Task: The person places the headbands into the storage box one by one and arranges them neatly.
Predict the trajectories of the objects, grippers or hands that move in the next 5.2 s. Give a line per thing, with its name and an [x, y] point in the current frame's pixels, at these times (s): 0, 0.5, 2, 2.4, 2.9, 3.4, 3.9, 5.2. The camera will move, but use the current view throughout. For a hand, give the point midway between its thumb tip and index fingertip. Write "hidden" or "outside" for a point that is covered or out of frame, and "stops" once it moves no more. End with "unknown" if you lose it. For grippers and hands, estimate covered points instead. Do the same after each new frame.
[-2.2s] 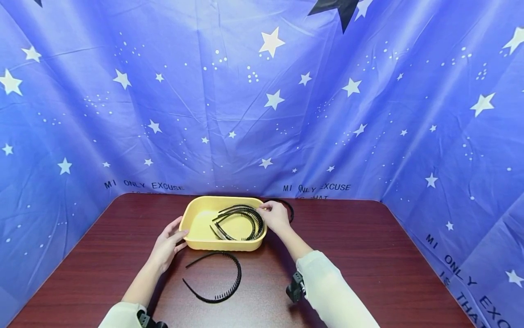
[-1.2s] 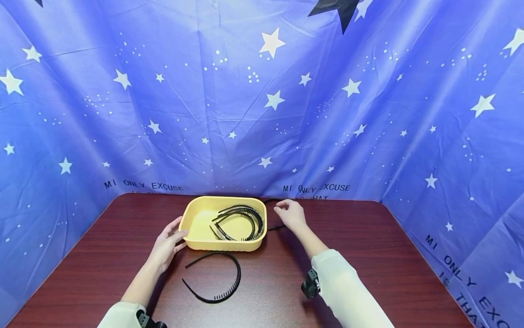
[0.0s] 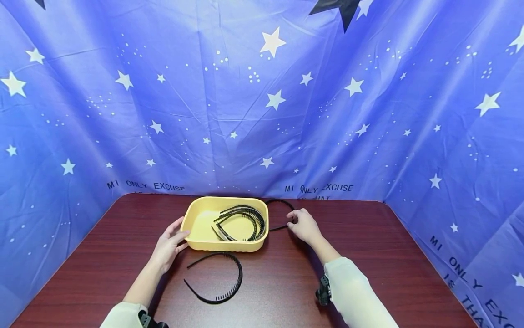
black toothed headband: [280, 214] [281, 214] [289, 217] [289, 216] [287, 215] [284, 212] [281, 207] [264, 207]
right hand: [291, 222] [290, 226] [294, 232] [293, 228] [292, 226] [290, 222] [286, 219] [269, 220]

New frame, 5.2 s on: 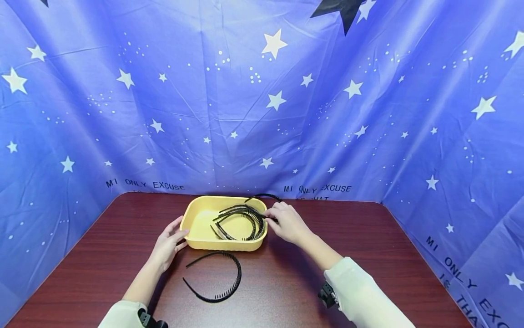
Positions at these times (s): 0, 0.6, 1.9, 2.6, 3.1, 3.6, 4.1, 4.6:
black toothed headband: [264, 206] [255, 209] [242, 217] [241, 219] stops
right hand: [268, 219] [259, 221] [241, 230] [238, 231] [236, 233] stops

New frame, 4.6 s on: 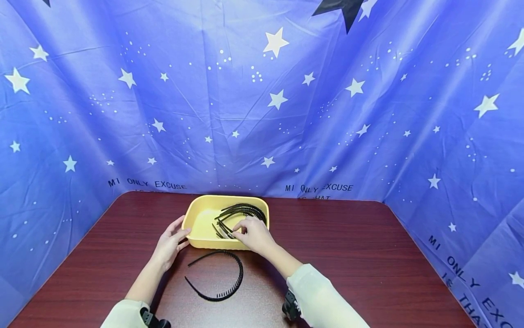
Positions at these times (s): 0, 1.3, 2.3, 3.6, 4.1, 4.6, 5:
right hand: [235, 235] [238, 231] [243, 245] [244, 266] [242, 265] stops

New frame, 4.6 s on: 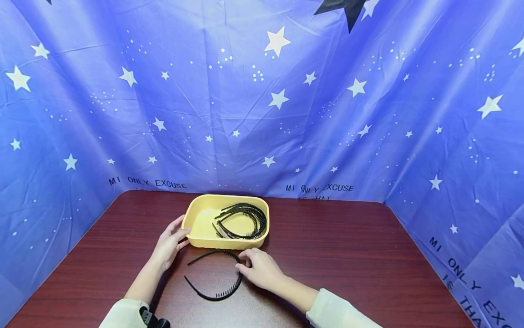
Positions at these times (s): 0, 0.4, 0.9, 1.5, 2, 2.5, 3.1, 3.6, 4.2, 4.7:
black toothed headband: [216, 274] [216, 274] [217, 275] [219, 281] [223, 283] [225, 286] [230, 283] [234, 280] [238, 274] [240, 268]
right hand: [240, 264] [239, 263] [239, 264] [243, 264] [245, 264] [248, 266] [251, 262] [255, 259] [258, 254] [262, 249]

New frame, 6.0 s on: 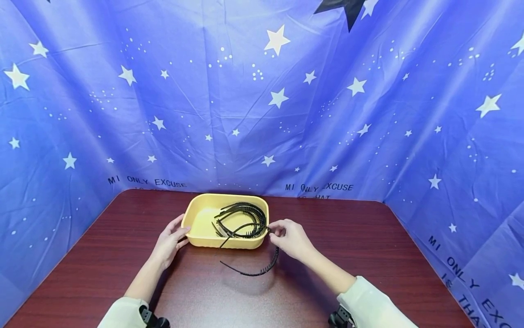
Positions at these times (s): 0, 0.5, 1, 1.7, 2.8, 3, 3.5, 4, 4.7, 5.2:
black toothed headband: [251, 250] [256, 243] [258, 237] [258, 229] [253, 224] [251, 221] [249, 220] [246, 219] stops
right hand: [274, 234] [279, 228] [282, 223] [283, 218] [279, 213] [278, 212] [275, 211] [273, 210] stops

